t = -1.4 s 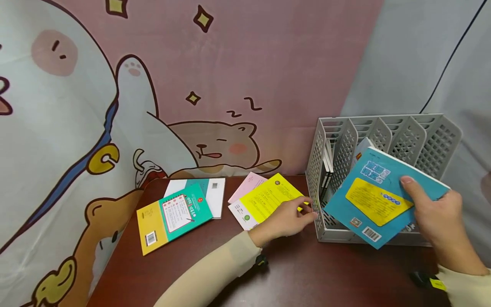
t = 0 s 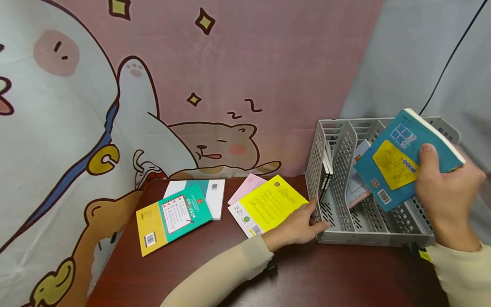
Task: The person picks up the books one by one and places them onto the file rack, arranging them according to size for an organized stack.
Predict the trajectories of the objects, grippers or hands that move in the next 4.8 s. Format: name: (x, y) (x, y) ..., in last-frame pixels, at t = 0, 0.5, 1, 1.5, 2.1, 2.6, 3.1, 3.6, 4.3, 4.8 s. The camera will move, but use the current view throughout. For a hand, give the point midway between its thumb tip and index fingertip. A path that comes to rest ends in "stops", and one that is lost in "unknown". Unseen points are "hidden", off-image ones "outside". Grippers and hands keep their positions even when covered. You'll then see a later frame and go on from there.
blue book with yellow label: (401, 162) (390, 148) (377, 151) (371, 156) (360, 166) (356, 172) (356, 173) (356, 173) (363, 173) (363, 173)
left hand: (327, 211) (326, 211) (326, 211) (327, 211) (327, 211) (327, 211) (326, 210) (327, 210) (326, 210) (309, 198)
right hand: (430, 140) (415, 130) (399, 130) (390, 135) (370, 150) (362, 159) (358, 160) (361, 157) (349, 178) (316, 188)

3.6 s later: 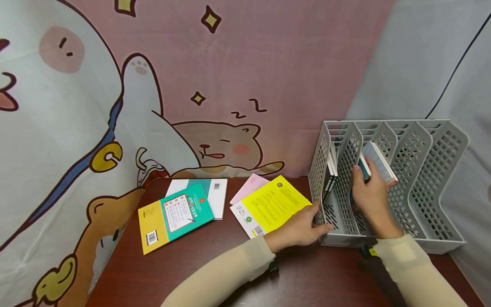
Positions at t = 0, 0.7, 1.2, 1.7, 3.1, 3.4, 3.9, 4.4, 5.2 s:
yellow book with white strip: (270, 206) (270, 206) (270, 206) (270, 206) (271, 210) (271, 210) (270, 207) (265, 193) (276, 200)
left hand: (331, 212) (330, 212) (313, 200) (280, 187) (242, 214) (241, 210) (236, 207) (233, 192) (242, 179)
right hand: (366, 159) (354, 181) (320, 190) (300, 186) (290, 190) (292, 188) (296, 183) (295, 172) (310, 185)

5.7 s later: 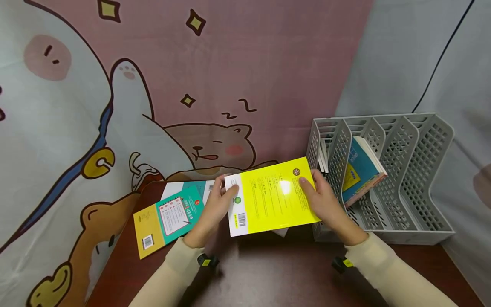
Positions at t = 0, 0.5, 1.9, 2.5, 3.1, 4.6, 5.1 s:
yellow book with white strip: (271, 197) (275, 217) (278, 198) (290, 195) (327, 187) hidden hidden
left hand: (238, 180) (259, 211) (265, 194) (276, 199) (287, 206) (322, 209) (322, 210)
right hand: (302, 178) (292, 182) (293, 166) (302, 168) (342, 168) unknown

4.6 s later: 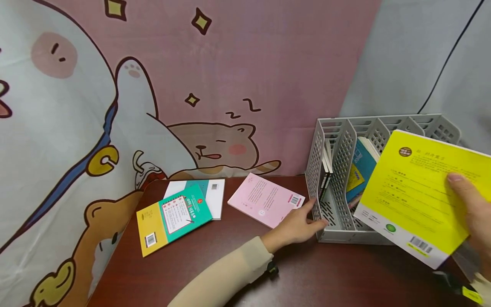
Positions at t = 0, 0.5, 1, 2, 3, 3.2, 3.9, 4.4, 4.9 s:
yellow book with white strip: hidden hidden (442, 170) (407, 162) (391, 174) (390, 173) (390, 174) (389, 174) (393, 174)
left hand: (325, 210) (325, 211) (325, 210) (325, 210) (325, 211) (326, 211) (325, 211) (325, 210) (315, 205)

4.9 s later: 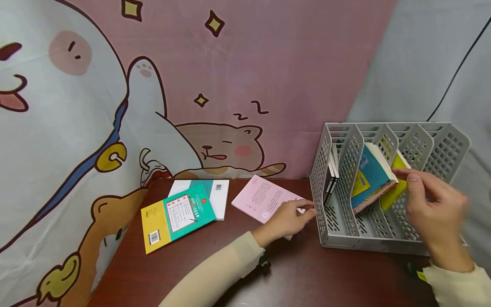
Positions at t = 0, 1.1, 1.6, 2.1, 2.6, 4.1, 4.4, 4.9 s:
pink book: (268, 201) (273, 206) (272, 206) (270, 207) (269, 207) (280, 201) (280, 202) (274, 220)
left hand: (320, 209) (261, 186) (252, 184) (251, 187) (251, 189) (255, 183) (255, 182) (262, 188)
right hand: (408, 174) (300, 213) (299, 215) (297, 214) (298, 213) (312, 188) (316, 185) (296, 210)

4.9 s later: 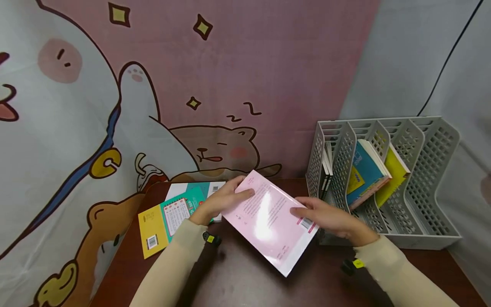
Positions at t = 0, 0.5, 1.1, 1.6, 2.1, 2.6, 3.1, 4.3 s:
pink book: (270, 220) (270, 213) (272, 184) (271, 180) (270, 182) (273, 192) (280, 198) (372, 190)
left hand: (257, 189) (251, 184) (256, 173) (262, 180) (260, 181) (262, 188) (268, 192) (308, 209)
right hand: (292, 209) (288, 206) (290, 189) (290, 186) (289, 187) (297, 169) (298, 169) (395, 175)

